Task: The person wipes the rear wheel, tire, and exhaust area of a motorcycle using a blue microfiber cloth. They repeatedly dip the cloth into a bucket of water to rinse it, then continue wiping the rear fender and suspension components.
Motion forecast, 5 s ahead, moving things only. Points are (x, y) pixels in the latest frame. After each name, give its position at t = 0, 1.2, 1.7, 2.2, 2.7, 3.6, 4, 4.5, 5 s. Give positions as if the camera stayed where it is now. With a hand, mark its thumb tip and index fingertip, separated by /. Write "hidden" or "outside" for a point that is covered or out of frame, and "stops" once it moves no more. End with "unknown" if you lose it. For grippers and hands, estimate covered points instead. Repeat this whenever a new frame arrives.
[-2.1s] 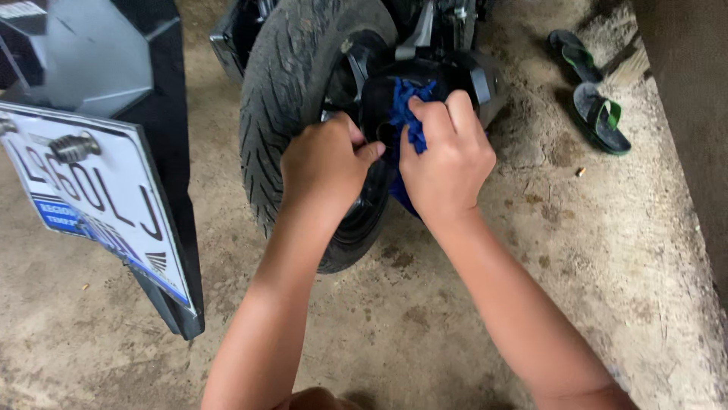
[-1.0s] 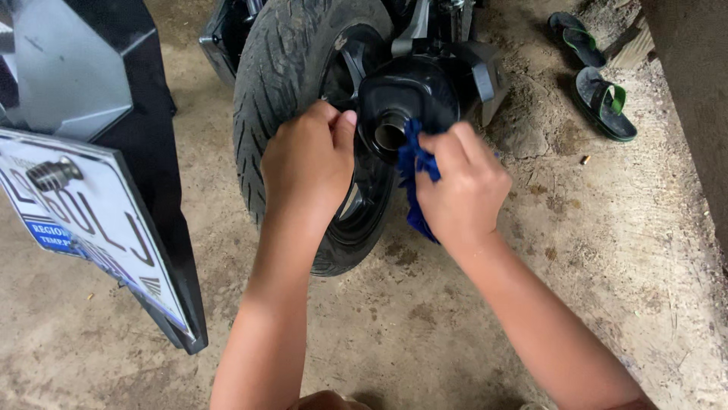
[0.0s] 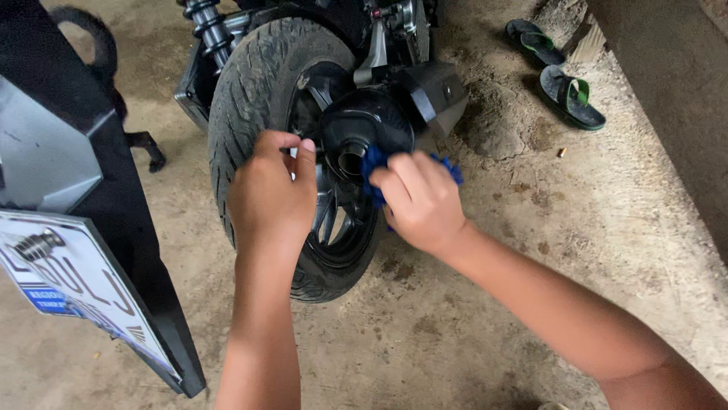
blue microfiber wash mitt: (400, 174) (446, 126) (432, 174) (433, 242) (456, 255) (407, 280) (342, 252) (339, 251) (392, 241)
left hand: (307, 143)/(294, 146) (325, 139)/(321, 149) (272, 130)/(273, 143) (412, 270)/(379, 251) (427, 281)/(416, 272) (406, 313)/(399, 280) (286, 206)/(280, 217) (298, 214)/(289, 221) (380, 244)/(354, 250)
right hand: (387, 190)/(377, 176) (452, 122)/(442, 88) (443, 176)/(447, 137) (448, 236)/(436, 194) (476, 229)/(482, 204) (410, 270)/(397, 263) (341, 255)/(341, 224) (338, 254)/(318, 235) (395, 236)/(394, 217)

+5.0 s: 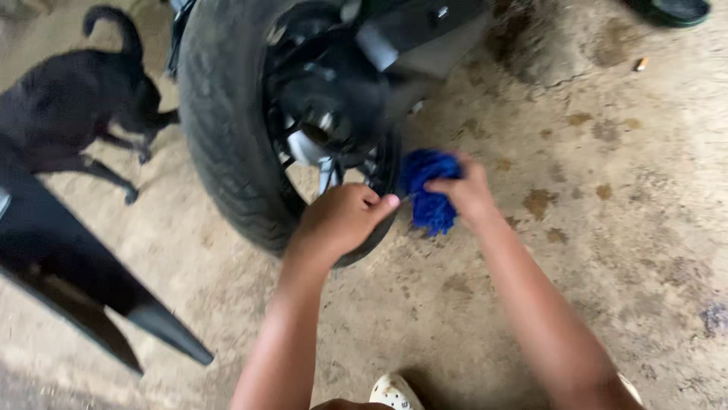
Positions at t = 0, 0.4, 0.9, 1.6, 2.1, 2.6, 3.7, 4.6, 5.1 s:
blue microfiber wash mitt: (430, 190) (539, 154) (632, 128) hidden hidden hidden hidden hidden hidden
left hand: (396, 204)/(373, 208) (504, 217)/(474, 220) (620, 191)/(566, 223) unknown
right hand: (433, 185)/(432, 161) (557, 160)/(547, 134) (664, 164)/(608, 133) unknown

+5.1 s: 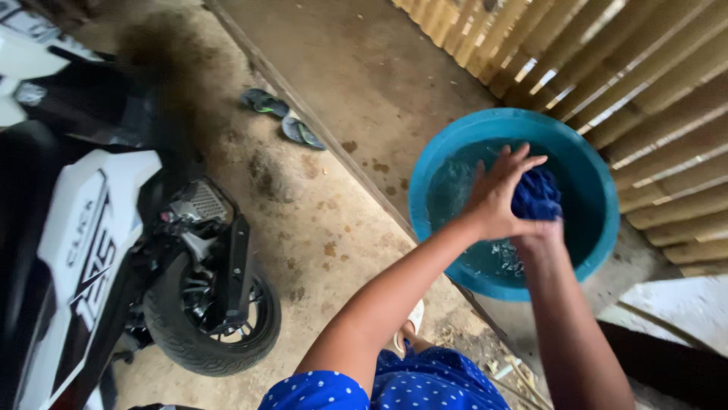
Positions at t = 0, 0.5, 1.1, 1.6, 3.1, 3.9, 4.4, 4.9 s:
blue microfiber wash mitt: (535, 196) (496, 185) (485, 198) (410, 205) (115, 409) (94, 382) (139, 368) (148, 354)
left hand: (539, 223)/(530, 169) (499, 163)/(488, 174) (487, 181)/(486, 186) (394, 170)/(405, 179) outside (72, 372)/(95, 353) (114, 367)/(125, 367) (131, 359)/(143, 347)
right hand: (551, 180)/(527, 164) (512, 184)/(508, 189) (475, 186)/(483, 193) (413, 190)/(418, 194) (142, 378)/(135, 391) (120, 378)/(109, 368) (165, 372)/(160, 357) (161, 365)/(163, 346)

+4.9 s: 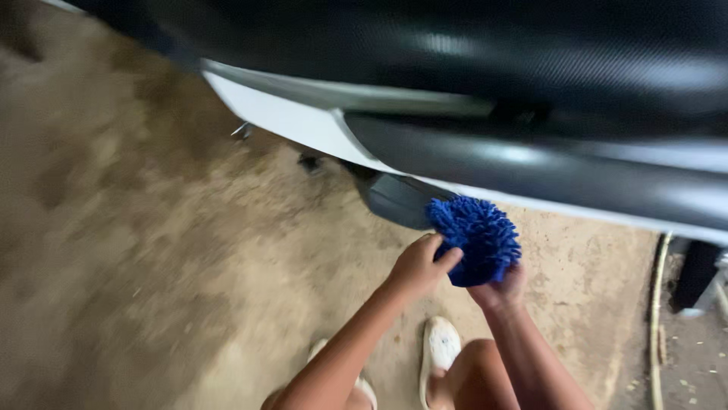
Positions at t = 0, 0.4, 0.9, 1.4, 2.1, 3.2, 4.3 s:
blue microfiber wash mitt: (473, 239) (469, 131) (388, 69) (409, 70) (403, 72) (412, 88) (422, 68)
left hand: (460, 254)/(452, 240) (377, 160)/(376, 151) (347, 91)/(345, 82) (348, 98)/(356, 88) (339, 89)/(358, 74) (344, 99)/(358, 87) (343, 88)/(364, 82)
right hand: (510, 240)/(482, 220) (481, 139)/(480, 104) (364, 88)/(384, 60) (374, 84)/(400, 55) (381, 87)/(394, 65) (385, 100)/(408, 78) (389, 64)/(424, 35)

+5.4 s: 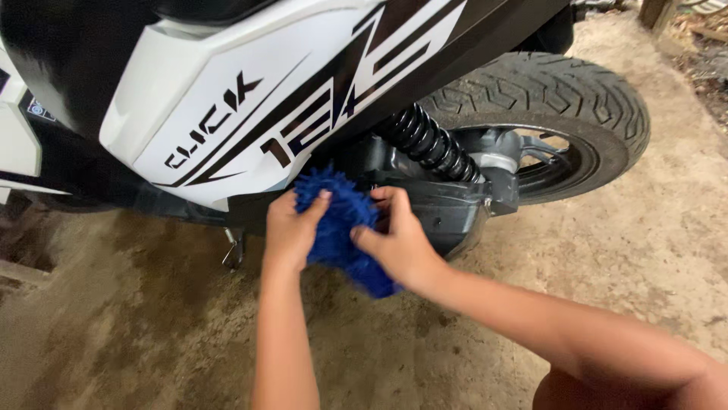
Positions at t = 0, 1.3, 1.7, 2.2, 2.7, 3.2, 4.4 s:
blue microfiber wash mitt: (341, 228) (386, 182) (385, 183) (385, 175) (391, 181) (407, 204) (441, 123)
left hand: (328, 191)/(330, 191) (318, 201)/(324, 203) (332, 208)/(331, 195) (345, 221)/(339, 193) (361, 219)/(357, 196) (360, 216)/(357, 194) (339, 217)/(350, 195)
right hand: (356, 230)/(372, 194) (375, 203)/(367, 178) (360, 205)/(360, 190) (366, 188)/(381, 176) (375, 163)/(393, 156) (390, 193)/(416, 177) (408, 154)/(459, 103)

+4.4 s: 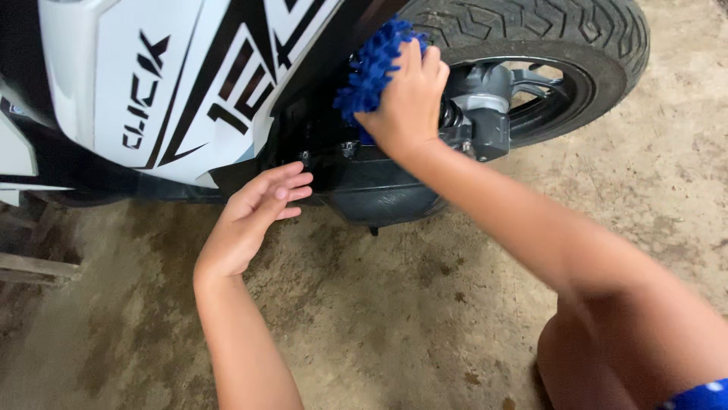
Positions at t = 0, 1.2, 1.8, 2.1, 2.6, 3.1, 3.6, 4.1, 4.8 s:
blue microfiber wash mitt: (378, 75) (375, 106) (368, 107) (389, 79) (417, 71) (336, 121) (372, 106) (400, 96) (377, 93)
left hand: (287, 188)/(301, 166) (334, 183)/(324, 161) (316, 188)/(308, 160) (326, 181)/(311, 145) (330, 181)/(326, 150) (318, 179)/(321, 162) (319, 168)/(318, 139) (339, 189)/(347, 165) (329, 193)/(341, 169)
right hand: (357, 115)/(387, 50) (349, 161)/(358, 115) (340, 147)/(366, 107) (351, 127)/(362, 86) (358, 118)/(350, 102) (326, 154)/(325, 112) (339, 157)/(332, 128) (373, 133)/(395, 96) (355, 116)/(366, 63)

